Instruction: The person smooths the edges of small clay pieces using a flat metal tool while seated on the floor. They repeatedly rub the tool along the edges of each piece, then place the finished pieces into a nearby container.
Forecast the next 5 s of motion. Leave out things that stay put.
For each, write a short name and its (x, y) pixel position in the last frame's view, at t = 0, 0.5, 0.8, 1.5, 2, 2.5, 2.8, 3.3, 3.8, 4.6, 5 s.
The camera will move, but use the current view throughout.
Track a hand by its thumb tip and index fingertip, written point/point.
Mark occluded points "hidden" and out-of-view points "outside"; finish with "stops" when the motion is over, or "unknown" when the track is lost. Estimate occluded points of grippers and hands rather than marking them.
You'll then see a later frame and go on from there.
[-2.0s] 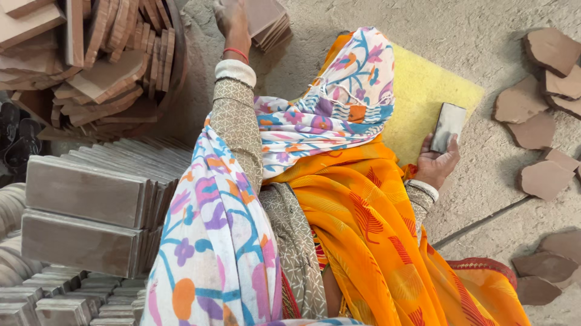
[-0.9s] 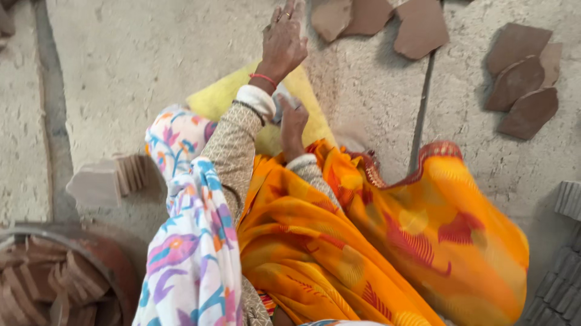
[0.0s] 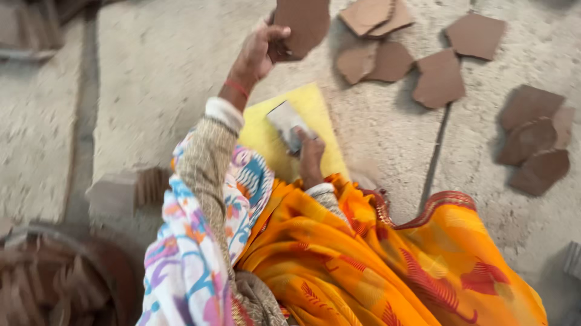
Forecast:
flat grey rectangular smoothing tool: (290, 125) (363, 99) (326, 131) (290, 140) (293, 120) (305, 104) (316, 118) (323, 125) (317, 129) (318, 119) (310, 90)
brown pointed clay tile: (302, 24) (298, 101) (306, 131) (310, 121) (318, 125) (320, 121) (319, 119) (314, 122) (309, 119) (312, 116) (315, 124)
left hand: (286, 27)/(295, 17) (285, 99)/(293, 89) (292, 108)/(313, 108) (285, 106)/(314, 101) (289, 105)/(321, 99) (294, 102)/(325, 102) (299, 102)/(325, 101) (299, 101)/(320, 101) (292, 98)/(314, 97) (296, 97)/(320, 95) (301, 103)/(323, 92)
right hand: (298, 133)/(296, 130) (367, 106)/(371, 106) (322, 134)/(328, 121) (274, 163)/(287, 133) (280, 142)/(291, 112) (293, 122)/(302, 93) (299, 134)/(316, 106) (308, 141)/(329, 114) (296, 151)/(318, 119) (301, 140)/(320, 109) (292, 105)/(308, 73)

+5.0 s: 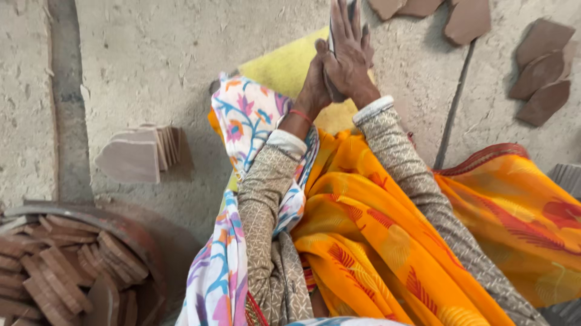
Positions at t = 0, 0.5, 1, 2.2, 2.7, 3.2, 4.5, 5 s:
flat grey rectangular smoothing tool: (338, 25) (346, 21) (342, 42) (351, 32) (354, 19) (347, 22) (387, 49) (362, 49)
brown pointed clay tile: (340, 67) (341, 66) (339, 67) (337, 67) (341, 66) (339, 65) (338, 56) (343, 55)
left hand: (326, 43)/(348, 30) (327, 38)/(354, 36) (329, 38)/(353, 37) (328, 38)/(349, 37) (331, 38)/(353, 35) (328, 38)/(350, 35) (316, 35)/(335, 34) (347, 64)/(348, 50)
right hand: (317, 44)/(336, 5) (323, 42)/(339, 7) (326, 60)/(342, 28) (332, 43)/(349, 10) (328, 36)/(347, 3) (326, 41)/(344, 8) (417, 52)/(388, 43) (359, 73)/(364, 36)

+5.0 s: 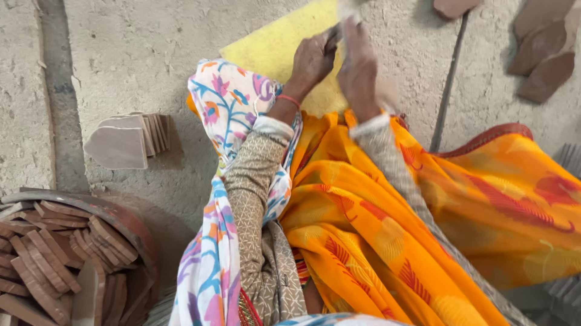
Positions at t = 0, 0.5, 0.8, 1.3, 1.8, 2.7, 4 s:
flat grey rectangular smoothing tool: (349, 29) (338, 39) (357, 26) (361, 28) (357, 25) (354, 26) (352, 56)
brown pointed clay tile: (332, 38) (327, 47) (336, 49) (339, 48) (338, 44) (336, 46) (336, 56)
left hand: (336, 47)/(337, 33) (332, 50)/(334, 44) (333, 51)/(341, 37) (333, 53)/(343, 37) (332, 47)/(341, 36) (332, 50)/(345, 30) (334, 57)/(343, 46)
right hand: (347, 55)/(350, 15) (348, 73)/(342, 33) (362, 49)/(362, 8) (360, 52)/(367, 11) (351, 55)/(364, 11) (341, 54)/(367, 8) (351, 75)/(352, 40)

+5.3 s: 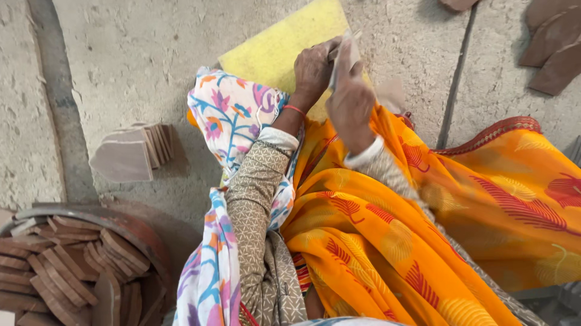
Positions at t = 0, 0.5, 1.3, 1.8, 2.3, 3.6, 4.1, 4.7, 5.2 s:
flat grey rectangular smoothing tool: (343, 60) (353, 37) (358, 25) (359, 28) (353, 27) (338, 34) (336, 31) (359, 7) (343, 49)
brown pointed clay tile: (332, 50) (335, 44) (337, 43) (338, 44) (329, 41) (318, 47) (314, 48) (330, 32) (319, 45)
left hand: (337, 54)/(340, 46) (332, 48)/(339, 33) (333, 50)/(343, 32) (333, 51)/(342, 34) (314, 49)/(322, 32) (310, 63)/(315, 48) (309, 54)/(312, 45) (313, 42)/(315, 38) (314, 50)/(313, 46)
right hand: (345, 88)/(354, 45) (355, 61)/(363, 19) (352, 45)/(366, 7) (359, 43)/(365, 14) (352, 46)/(357, 6) (347, 66)/(344, 26) (349, 54)/(343, 17) (366, 34)/outside (334, 69)/(344, 29)

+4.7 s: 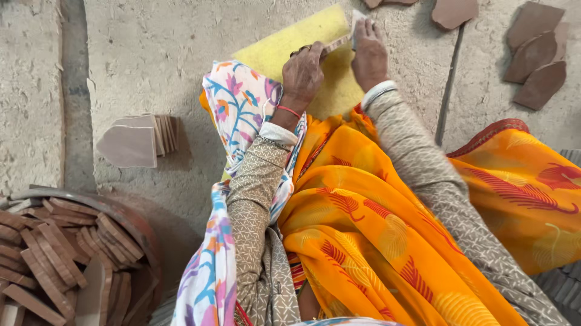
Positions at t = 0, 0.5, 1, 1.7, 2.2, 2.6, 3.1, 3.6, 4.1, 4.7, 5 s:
flat grey rectangular smoothing tool: (359, 27) (344, 60) (350, 70) (360, 58) (344, 68) (344, 51) (351, 58) (347, 62) (348, 69) (355, 67) (346, 72)
brown pointed clay tile: (332, 45) (322, 57) (325, 63) (329, 63) (317, 59) (321, 62) (322, 63) (316, 58) (317, 58) (324, 60) (320, 62)
left hand: (317, 54)/(319, 51) (317, 60)/(317, 57) (319, 73)/(322, 61) (319, 77)/(323, 66) (314, 68)/(312, 64) (314, 68)/(315, 62) (316, 71)/(317, 63) (314, 65)/(313, 61) (314, 64)/(313, 57) (318, 68)/(318, 62) (312, 73)/(315, 62)
right hand: (365, 51)/(361, 17) (336, 76)/(346, 44) (351, 54)/(353, 62) (353, 44)/(373, 53) (337, 54)/(357, 54) (336, 40)/(358, 37) (344, 51)/(368, 44) (341, 51)/(363, 47) (344, 55)/(362, 55) (346, 53)/(367, 57) (341, 56)/(359, 61)

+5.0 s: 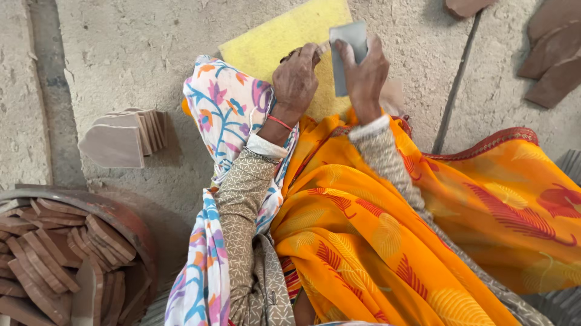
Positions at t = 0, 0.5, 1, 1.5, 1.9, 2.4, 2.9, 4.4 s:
flat grey rectangular smoothing tool: (349, 58) (356, 54) (362, 37) (361, 30) (357, 46) (358, 50) (361, 46) (360, 36)
left hand: (311, 62)/(314, 50) (312, 55)/(313, 49) (314, 56)/(316, 51) (316, 64)/(319, 53) (315, 54)/(316, 50) (317, 50)/(314, 48) (315, 55)/(318, 45) (312, 49)/(309, 43)
right hand: (344, 41)/(363, 46) (354, 41)/(378, 31) (357, 27)/(381, 18) (356, 21)/(380, 11) (357, 35)/(378, 30) (352, 37)/(370, 39) (355, 27)/(370, 42) (354, 21)/(377, 17)

